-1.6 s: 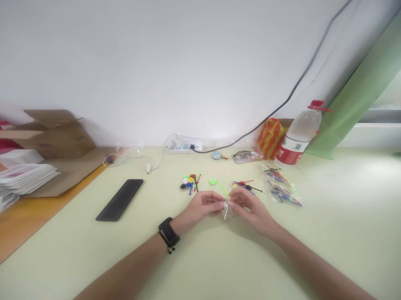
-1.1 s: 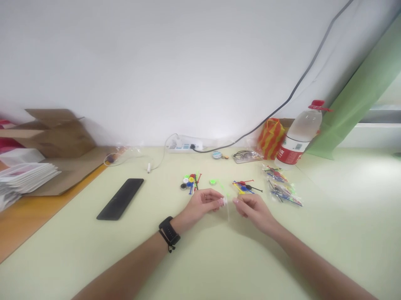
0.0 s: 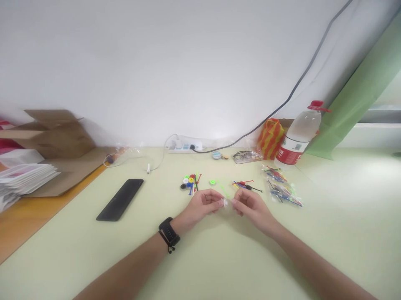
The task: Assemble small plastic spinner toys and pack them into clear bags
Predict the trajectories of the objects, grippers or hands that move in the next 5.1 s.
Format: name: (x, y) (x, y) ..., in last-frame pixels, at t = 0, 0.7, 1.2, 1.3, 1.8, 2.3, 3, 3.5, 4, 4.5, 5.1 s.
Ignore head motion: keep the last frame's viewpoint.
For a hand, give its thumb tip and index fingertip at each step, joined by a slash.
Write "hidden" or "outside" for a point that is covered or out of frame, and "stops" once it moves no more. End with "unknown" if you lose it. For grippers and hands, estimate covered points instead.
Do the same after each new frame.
white plastic spinner: (226, 203) (225, 202) (227, 204) (226, 204) (225, 201) (226, 203) (224, 200) (228, 206) (232, 210) (239, 189) (235, 187)
left hand: (226, 203)/(224, 202) (226, 201)/(223, 199) (227, 204)/(225, 202) (227, 204)/(225, 202) (227, 201)/(223, 199) (227, 205)/(225, 202) (224, 199)/(222, 196) (229, 212)/(226, 204) (220, 200)/(218, 196) (221, 208)/(224, 190) (223, 210)/(224, 190)
right hand: (232, 201)/(238, 208) (237, 199)/(247, 225) (229, 203)/(229, 205) (229, 203)/(229, 205) (238, 199)/(250, 225) (229, 203)/(228, 204) (239, 192)/(247, 213) (228, 204)/(228, 205) (237, 211)/(238, 215) (244, 195)/(238, 187) (231, 210)/(223, 196)

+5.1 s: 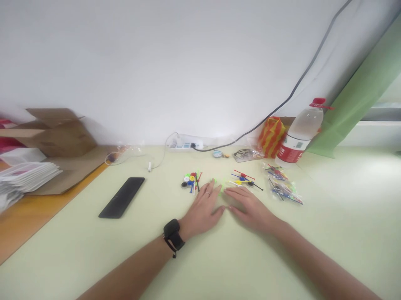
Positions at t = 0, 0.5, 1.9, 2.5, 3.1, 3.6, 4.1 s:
green spinner arrow: (224, 189) (225, 196) (223, 196) hidden hidden hidden (228, 201)
green round spinner base: (213, 180) (213, 180) (213, 180) (213, 180) (213, 180) (213, 180) (222, 201)
left hand: (223, 208)/(224, 188) (222, 206)/(225, 209) (215, 194)/(215, 191) (219, 210)/(223, 213) (220, 206)/(222, 208) (220, 209)/(224, 212) (224, 208)/(224, 192)
right hand: (231, 208)/(223, 194) (233, 206)/(224, 197) (238, 203)/(229, 205) (233, 205)/(226, 192) (234, 202)/(228, 193) (233, 204)/(226, 195) (237, 196)/(253, 207)

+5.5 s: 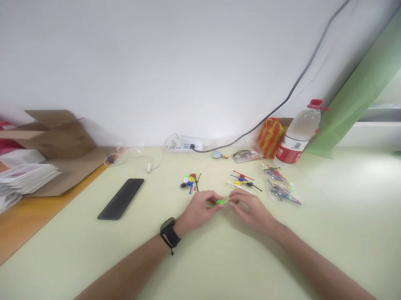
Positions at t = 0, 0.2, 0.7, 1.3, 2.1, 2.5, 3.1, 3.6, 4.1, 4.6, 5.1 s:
left hand: (224, 207)/(224, 203) (224, 207)/(224, 204) (225, 203)/(225, 195) (224, 200)/(222, 196) (227, 206)/(225, 200) (223, 199)/(222, 198) (224, 201)/(222, 201) (225, 201)/(222, 201) (226, 201)/(221, 201) (225, 202)/(222, 201) (223, 197)/(220, 196)
right hand: (232, 203)/(230, 208) (232, 204)/(232, 210) (234, 203)/(228, 195) (234, 201)/(234, 207) (229, 203)/(227, 198) (232, 206)/(228, 184) (230, 204)/(234, 208) (228, 204)/(227, 195) (234, 197)/(241, 209) (227, 204)/(226, 202) (234, 197)/(249, 216)

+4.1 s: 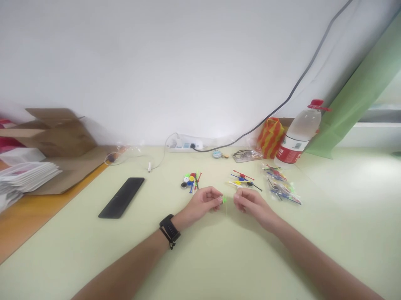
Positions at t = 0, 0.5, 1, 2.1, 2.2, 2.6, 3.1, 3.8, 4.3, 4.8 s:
right hand: (235, 196)/(242, 208) (228, 203)/(227, 201) (235, 197)/(250, 216) (235, 198)/(238, 209) (237, 195)/(249, 215) (231, 199)/(238, 207) (232, 201)/(231, 190) (230, 202)/(236, 208) (231, 201)/(230, 198) (231, 199)/(244, 211)

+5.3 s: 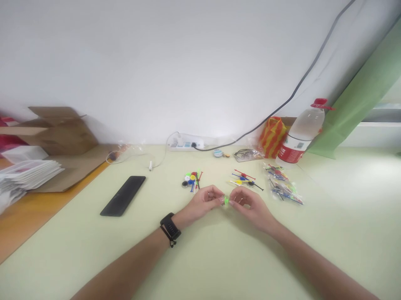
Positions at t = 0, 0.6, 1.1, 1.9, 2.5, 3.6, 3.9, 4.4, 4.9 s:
left hand: (228, 201)/(223, 200) (227, 200)/(223, 199) (227, 199)/(223, 197) (226, 199)/(222, 197) (228, 201)/(224, 200) (222, 195)/(220, 198) (222, 193)/(221, 194) stops
right hand: (230, 201)/(232, 202) (234, 198)/(232, 186) (232, 198)/(236, 205) (239, 193)/(244, 213) (230, 200)/(232, 201) (231, 203)/(244, 219) (232, 200)/(231, 200) (230, 206)/(223, 191) (232, 208)/(223, 193)

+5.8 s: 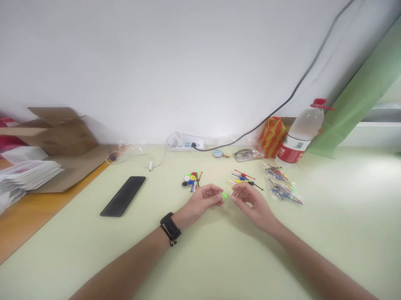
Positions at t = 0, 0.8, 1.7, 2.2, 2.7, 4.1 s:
white plastic spinner: (240, 187) (240, 187) (240, 187) (240, 187) (240, 187) (245, 209)
green spinner arrow: (225, 197) (225, 199) (225, 202) (225, 200) (227, 201) (229, 209)
green round spinner base: (224, 196) (225, 198) (226, 198) (225, 199) (227, 200) (230, 209)
bunch of assembled colorful spinners: (246, 178) (246, 178) (246, 178) (246, 178) (246, 178) (237, 200)
left hand: (225, 197)/(224, 194) (225, 198)/(224, 196) (227, 200)/(226, 198) (226, 199)/(225, 197) (228, 203)/(227, 200) (234, 223)/(233, 192)
right hand: (234, 197)/(234, 193) (235, 201)/(240, 210) (233, 200)/(231, 190) (230, 203)/(237, 208) (229, 204)/(229, 204) (231, 217)/(227, 188)

